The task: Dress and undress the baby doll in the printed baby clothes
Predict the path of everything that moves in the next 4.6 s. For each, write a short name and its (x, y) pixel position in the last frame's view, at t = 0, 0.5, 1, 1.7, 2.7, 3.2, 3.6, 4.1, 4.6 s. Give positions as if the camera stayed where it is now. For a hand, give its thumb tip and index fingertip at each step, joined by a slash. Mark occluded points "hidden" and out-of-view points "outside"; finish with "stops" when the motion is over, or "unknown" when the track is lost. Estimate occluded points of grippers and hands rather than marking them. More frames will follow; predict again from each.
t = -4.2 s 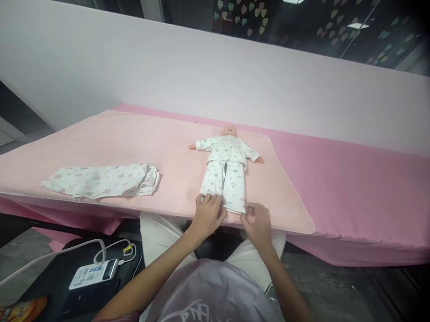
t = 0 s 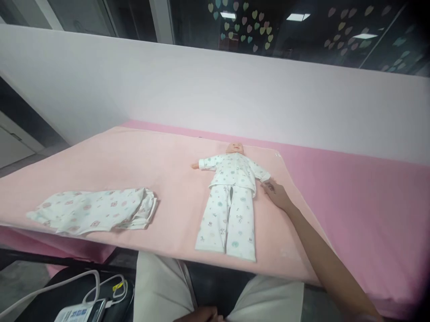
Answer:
right hand: (263, 184)/(263, 186) (266, 185)/(265, 184) (265, 185)/(272, 192) (249, 166)/(249, 172) (239, 169)/(239, 170) (241, 170)/(240, 170) (236, 159)/(238, 161) stops

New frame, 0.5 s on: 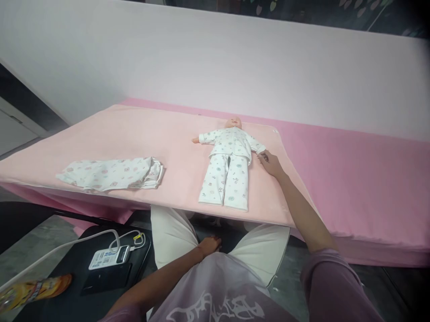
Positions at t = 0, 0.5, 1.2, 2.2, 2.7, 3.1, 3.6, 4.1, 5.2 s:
right hand: (259, 155)/(259, 156) (259, 156)/(265, 162) (243, 135)/(243, 142) (235, 140)/(235, 142) (237, 141)/(236, 141) (233, 131)/(235, 134) stops

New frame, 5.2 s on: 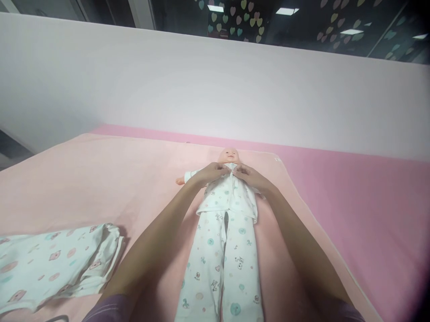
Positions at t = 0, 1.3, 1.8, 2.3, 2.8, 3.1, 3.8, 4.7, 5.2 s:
white printed baby shirt: (229, 190) (229, 187) (229, 187) (229, 189) (231, 195) (230, 196) (184, 222) stops
white baby pants with small teal print: (223, 264) (223, 264) (223, 264) (223, 264) (223, 264) (223, 264) (224, 247) (225, 259) (225, 267)
left hand: (232, 173)/(228, 175) (230, 164)/(224, 169) (231, 164)/(226, 169) (232, 163)/(228, 169) (224, 209)/(221, 198) (225, 202)/(222, 203) (217, 191)/(212, 175) (216, 256)/(206, 227) (214, 308)/(204, 254)
right hand: (233, 173)/(234, 175) (231, 163)/(234, 168) (233, 164)/(234, 166) (236, 164)/(234, 167) (239, 215)/(236, 200) (242, 202)/(240, 200) (251, 192)/(251, 182) (236, 254)/(247, 221) (238, 287)/(246, 239)

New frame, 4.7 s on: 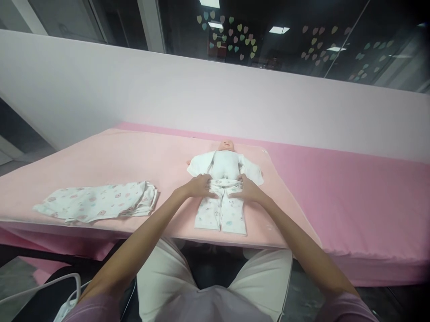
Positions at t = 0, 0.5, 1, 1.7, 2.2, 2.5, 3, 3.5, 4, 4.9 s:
white baby pants with small teal print: (222, 206) (222, 210) (223, 217) (236, 219) (247, 160) (243, 164) (249, 169) (251, 170) (242, 181) (253, 150)
left hand: (217, 198)/(210, 185) (216, 218)/(209, 197) (212, 218)/(207, 211) (221, 224)/(208, 212) (237, 118)/(229, 117) (243, 131)/(233, 122) (249, 112)/(232, 123) (261, 119)/(250, 108) (285, 123)/(266, 119) (267, 92)/(256, 94)
right hand: (229, 197)/(236, 182) (230, 212)/(235, 191) (232, 223)/(238, 209) (251, 226)/(258, 213) (284, 130)/(286, 125) (277, 141)/(286, 143) (302, 127)/(306, 138) (306, 132)/(309, 132) (290, 160)/(271, 146) (241, 179)/(247, 155)

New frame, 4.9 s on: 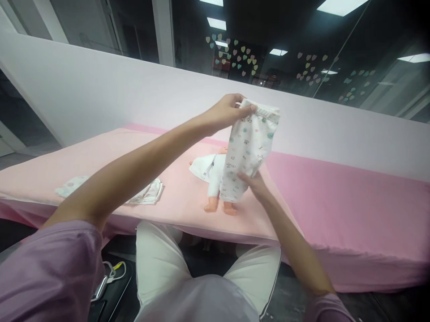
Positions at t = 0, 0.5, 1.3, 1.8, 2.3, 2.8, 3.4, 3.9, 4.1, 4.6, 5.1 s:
baby doll: (218, 172) (218, 172) (218, 172) (221, 168) (223, 169) (229, 166) (226, 168) (226, 171) (224, 170) (221, 168) (219, 167)
white printed baby shirt: (202, 167) (202, 167) (202, 167) (233, 160) (235, 162) (215, 164) (236, 167) (240, 170) (239, 170) (236, 170) (236, 165)
white baby pants with small teal print: (247, 150) (173, 156) (128, 166) stops
left hand: (256, 108)/(250, 109) (158, 118)/(151, 120) (194, 157)/(193, 153) (210, 161)/(210, 157) (206, 161)/(207, 156) (208, 159)/(208, 160) (233, 164)/(233, 159) (236, 167)/(237, 162) (235, 166)/(235, 159) (231, 161)/(229, 154) (228, 159)/(226, 152)
right hand: (236, 171)/(242, 154) (192, 171)/(193, 171) (218, 162)/(220, 158) (213, 162)/(213, 159) (213, 161)/(216, 157) (223, 157)/(224, 152) (238, 167)/(236, 162) (240, 172)/(239, 164) (241, 173)/(241, 167) (243, 174)/(243, 172) (247, 170)/(244, 169)

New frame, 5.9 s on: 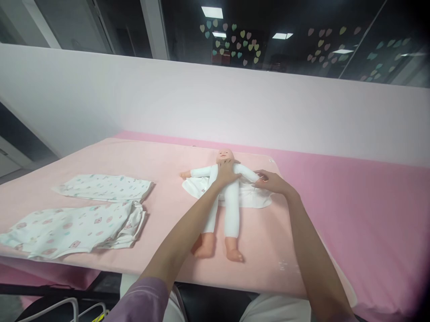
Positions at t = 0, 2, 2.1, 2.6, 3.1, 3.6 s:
baby doll: (225, 184) (353, 205) stops
white printed baby shirt: (247, 194) (247, 194) (247, 194) (247, 194) (223, 188) (222, 191)
left hand: (239, 174)/(239, 163) (305, 189)/(309, 183) (297, 193)/(302, 189) (203, 190)/(195, 188) (190, 187)/(185, 191) (187, 189)/(184, 189)

